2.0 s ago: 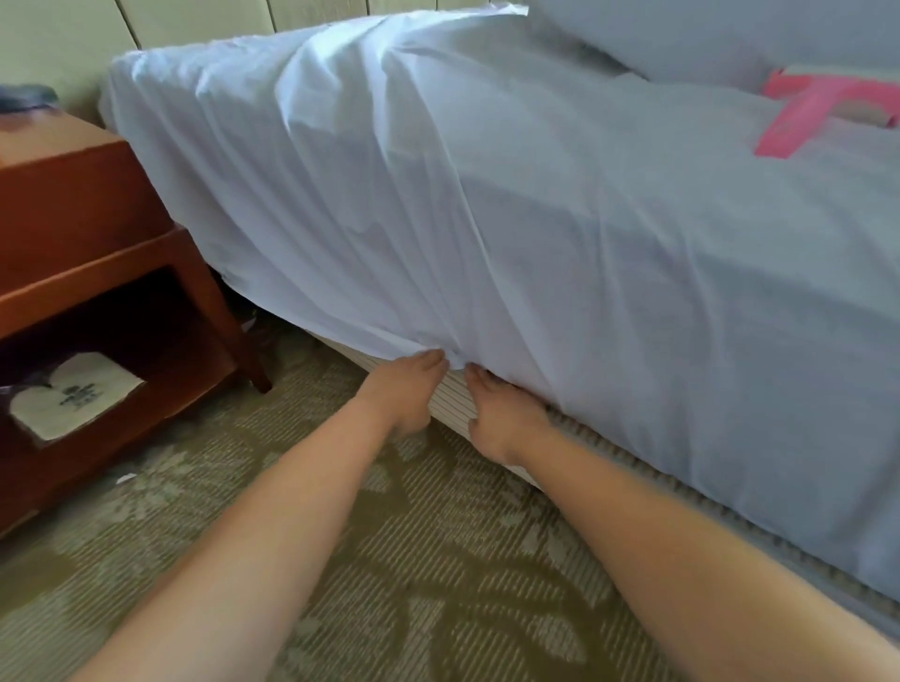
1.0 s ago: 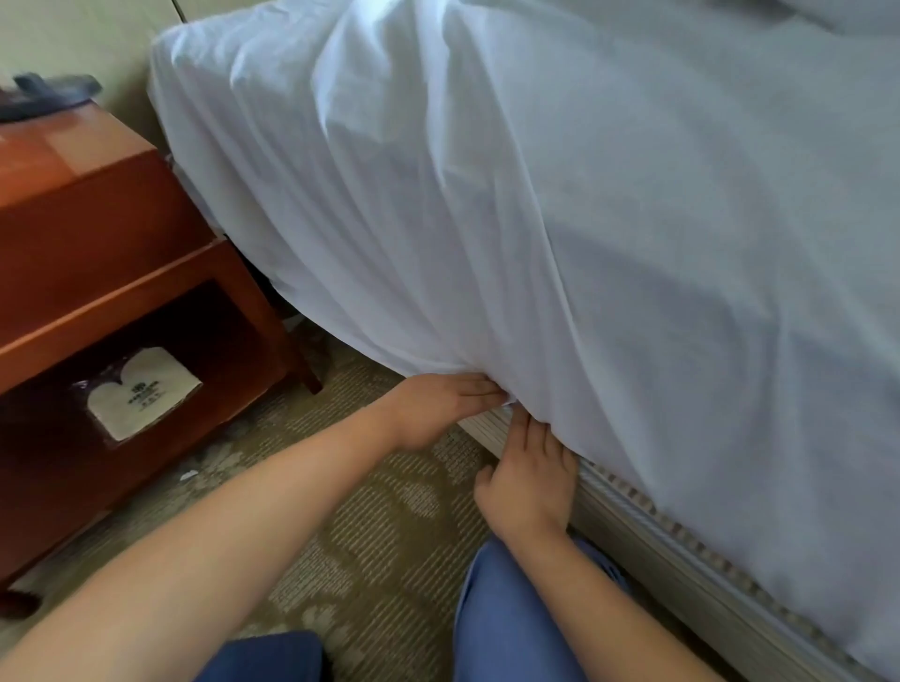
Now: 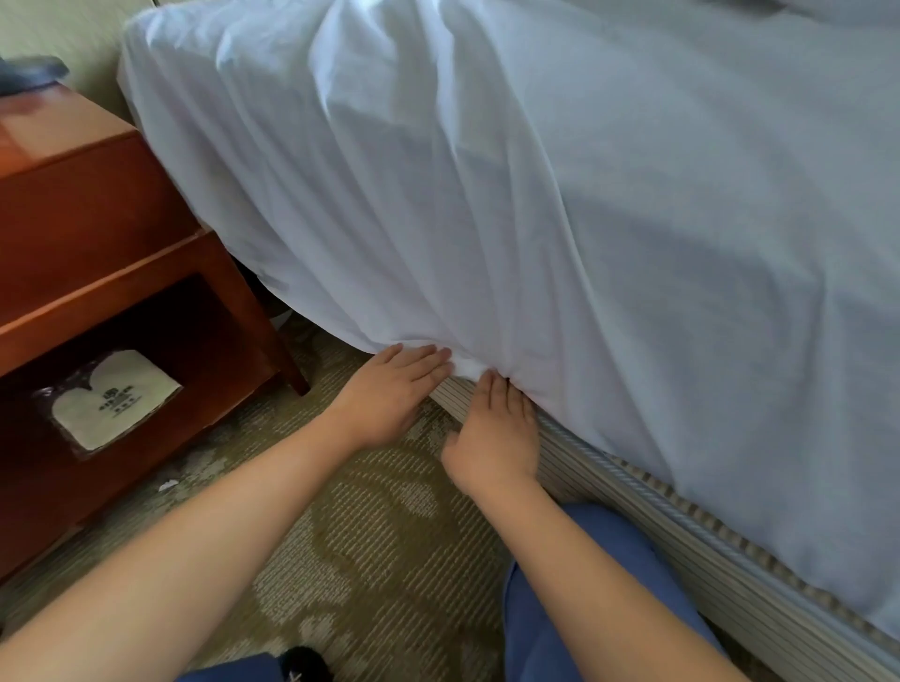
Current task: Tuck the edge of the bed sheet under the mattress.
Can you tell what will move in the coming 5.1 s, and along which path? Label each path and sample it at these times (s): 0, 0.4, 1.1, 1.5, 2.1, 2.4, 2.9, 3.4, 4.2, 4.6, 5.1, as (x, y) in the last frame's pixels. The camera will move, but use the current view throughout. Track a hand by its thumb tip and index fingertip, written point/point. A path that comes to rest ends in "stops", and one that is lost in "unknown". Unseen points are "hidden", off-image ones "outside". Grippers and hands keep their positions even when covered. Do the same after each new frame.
white bed sheet: (577, 218) (560, 213) (542, 205) (543, 198) (530, 194) (533, 187) (535, 192) (520, 194) (482, 190) (476, 180) (475, 173)
left hand: (405, 416)/(441, 370) (425, 374)/(442, 353) (417, 350)/(426, 341) (403, 345)/(414, 337) (415, 366)/(434, 308) (374, 349)/(414, 318) (401, 362)/(427, 330) (365, 341)/(394, 323) (333, 342)/(352, 298) (331, 330)/(355, 289) (311, 352)/(331, 311)
right hand: (456, 423)/(492, 358) (454, 408)/(481, 347) (438, 400)/(456, 348) (428, 403)/(444, 330) (436, 387)/(448, 337) (418, 389)/(431, 319) (430, 411)/(449, 344) (410, 386)/(423, 313) (372, 352)/(384, 294) (380, 359)/(377, 297) (337, 323)/(365, 270)

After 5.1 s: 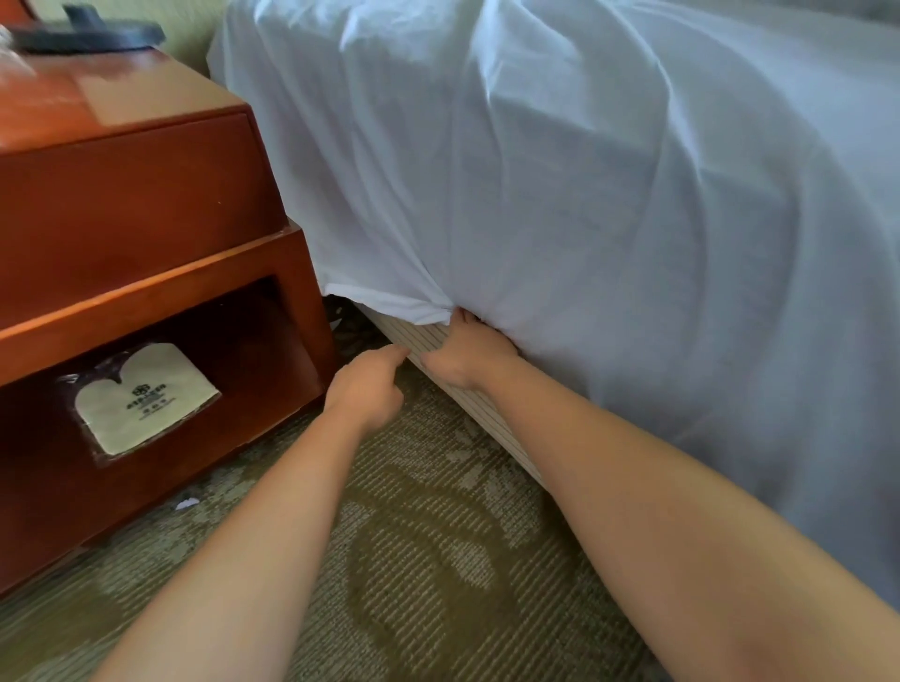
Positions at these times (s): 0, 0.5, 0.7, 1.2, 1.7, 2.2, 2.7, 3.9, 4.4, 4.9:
white bed sheet: (619, 204) (598, 187) (589, 188) (584, 191) (562, 183) (550, 153) (561, 145) (544, 139) (532, 140) (531, 134)
left hand: (385, 382)/(411, 336) (399, 357)/(413, 309) (396, 362)/(412, 300) (383, 375)/(408, 308) (358, 383)/(376, 314) (362, 306)/(397, 257) (372, 298)/(402, 269) (381, 279)/(400, 265) (386, 286)/(390, 242) (369, 268)/(383, 253)
right hand: (424, 353)/(458, 296) (442, 376)/(458, 319) (433, 362)/(450, 304) (436, 393)/(454, 311) (412, 363)/(438, 295) (400, 340)/(435, 281) (412, 344)/(433, 287) (407, 326)/(411, 273) (409, 321)/(406, 273) (406, 310)/(408, 297)

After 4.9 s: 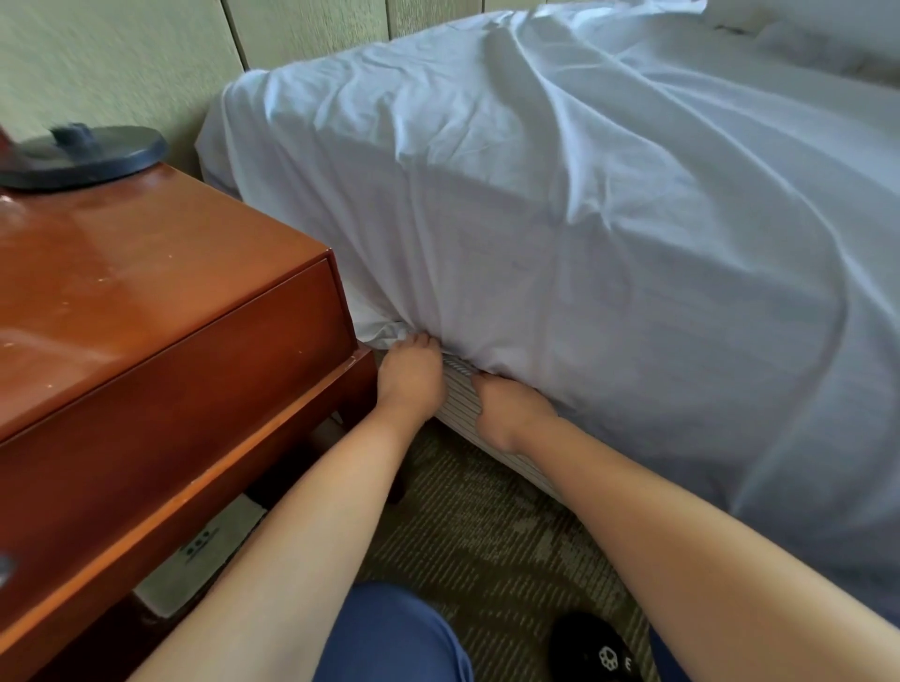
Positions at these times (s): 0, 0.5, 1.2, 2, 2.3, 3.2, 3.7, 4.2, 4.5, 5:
white bed sheet: (591, 218) (591, 223) (587, 221) (583, 224) (573, 228) (567, 233) (576, 223) (600, 240) (584, 261) (645, 218)
left hand: (428, 364)/(435, 342) (441, 375)/(437, 335) (426, 373)/(428, 333) (405, 358)/(390, 321) (406, 365)/(402, 316) (410, 360)/(393, 311) (411, 360)/(406, 324) (422, 388)/(440, 333) (404, 370)/(414, 342) (389, 190)/(402, 228)
right hand: (486, 410)/(477, 390) (480, 408)/(470, 359) (479, 414)/(461, 361) (476, 406)/(465, 377) (472, 405)/(451, 356) (482, 401)/(460, 348) (479, 418)/(461, 362) (483, 414)/(478, 352) (504, 426)/(490, 378) (551, 181)/(507, 205)

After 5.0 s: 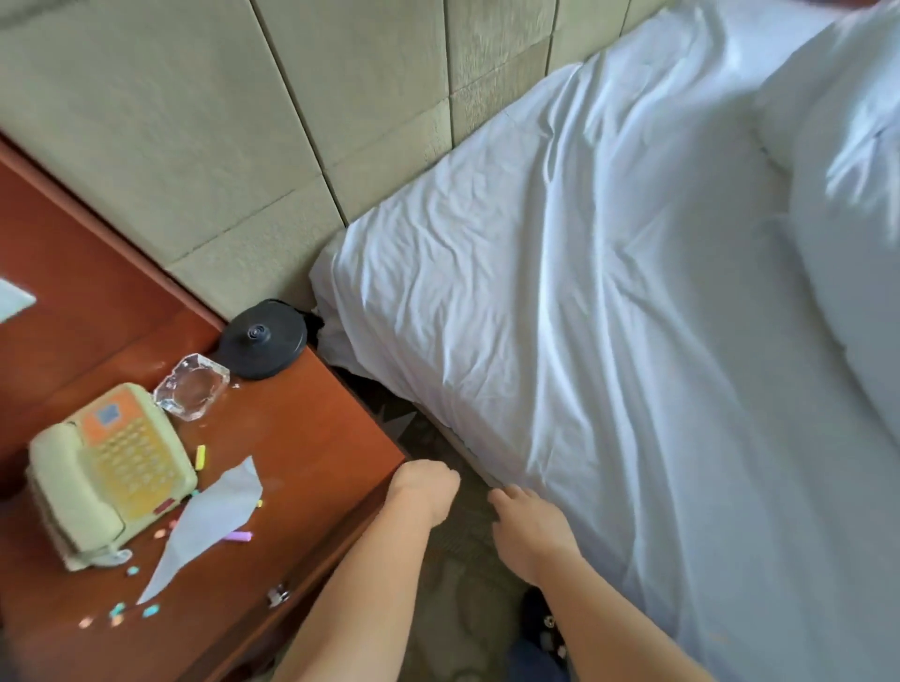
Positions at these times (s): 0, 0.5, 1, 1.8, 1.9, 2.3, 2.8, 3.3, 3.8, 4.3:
white bed sheet: (654, 330) (654, 330) (654, 330) (483, 194) (477, 190) (474, 189) (466, 186) (470, 187) (464, 193) (452, 202)
left hand: (433, 486)/(440, 477) (386, 378)/(399, 348) (322, 292)/(332, 297) (345, 233)/(341, 235) (341, 231)/(339, 236) (348, 233)/(340, 234) (345, 231)/(344, 243) (335, 257)/(330, 249) (344, 236)/(345, 240) (326, 277)/(324, 272)
right hand: (501, 512)/(488, 489) (508, 370)/(485, 334) (397, 280)/(392, 265) (375, 217)/(368, 217) (374, 213)/(363, 207) (367, 213)/(363, 219) (356, 213)/(360, 224) (349, 214)/(353, 227) (345, 219)/(352, 226) (339, 247)/(334, 230)

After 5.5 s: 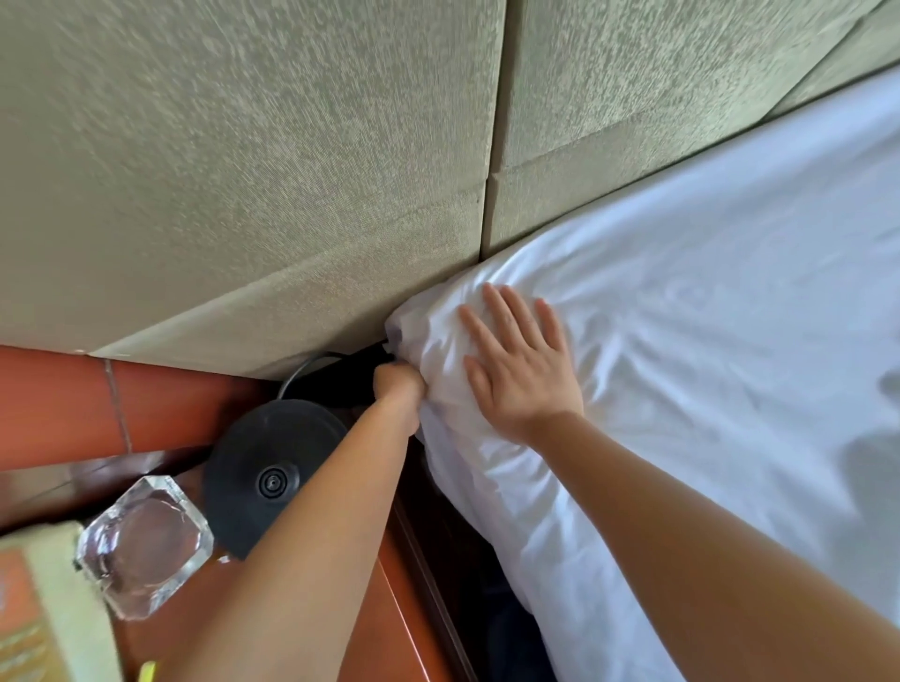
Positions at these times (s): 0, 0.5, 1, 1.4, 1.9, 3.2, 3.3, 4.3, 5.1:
white bed sheet: (696, 352) (687, 355) (705, 344) (728, 337) (813, 340) outside stops
left hand: (407, 371)/(421, 368) (416, 319)/(436, 310) (447, 289)/(469, 305) (464, 293)/(479, 292) (453, 286)/(444, 266) unknown
right hand: (470, 355)/(472, 307) (472, 354)/(473, 309) (472, 357)/(471, 311) (496, 305)/(495, 256) (502, 277)/(496, 242) unknown

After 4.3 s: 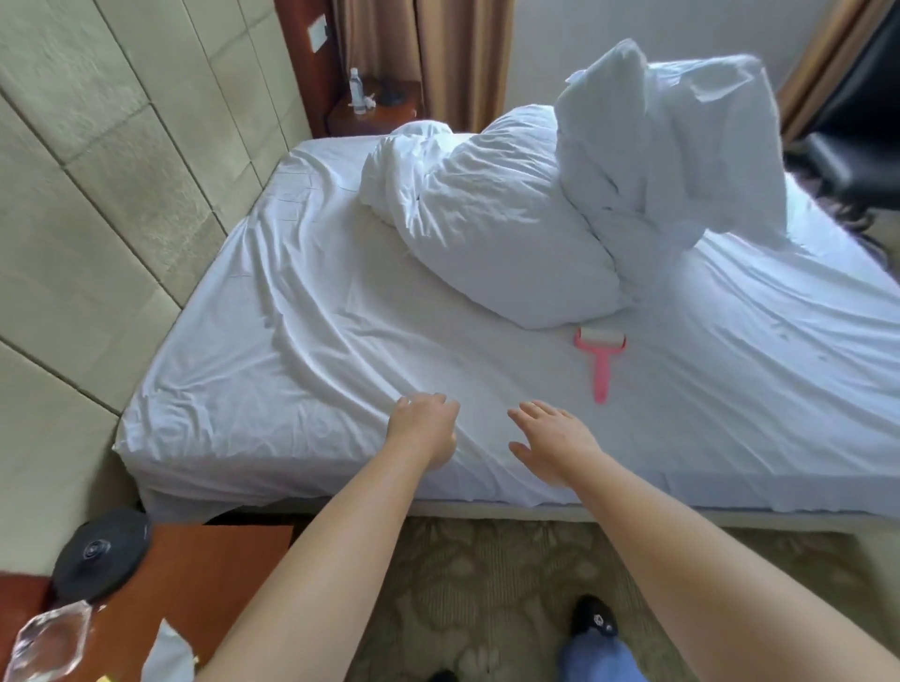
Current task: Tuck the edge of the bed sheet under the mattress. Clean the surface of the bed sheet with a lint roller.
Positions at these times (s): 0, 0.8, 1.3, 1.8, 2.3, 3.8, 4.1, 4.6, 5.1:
pink lint roller: (600, 353) (600, 353) (600, 353) (600, 353) (602, 357) (497, 386) (478, 382) (444, 374) (457, 367)
left hand: (448, 417)/(447, 410) (570, 370)/(565, 362) (580, 328)/(578, 324) (593, 345)/(589, 339) (566, 373)/(566, 366) (467, 409)/(434, 389) (459, 411)/(416, 384) (450, 401)/(411, 381) (450, 406)/(408, 380)
right hand: (508, 436)/(506, 400) (623, 373)/(616, 362) (629, 338)/(624, 328) (631, 351)/(629, 356) (599, 364)/(607, 373) (510, 380)/(526, 387) (490, 376)/(506, 382) (456, 369)/(470, 377) (475, 363)/(490, 367)

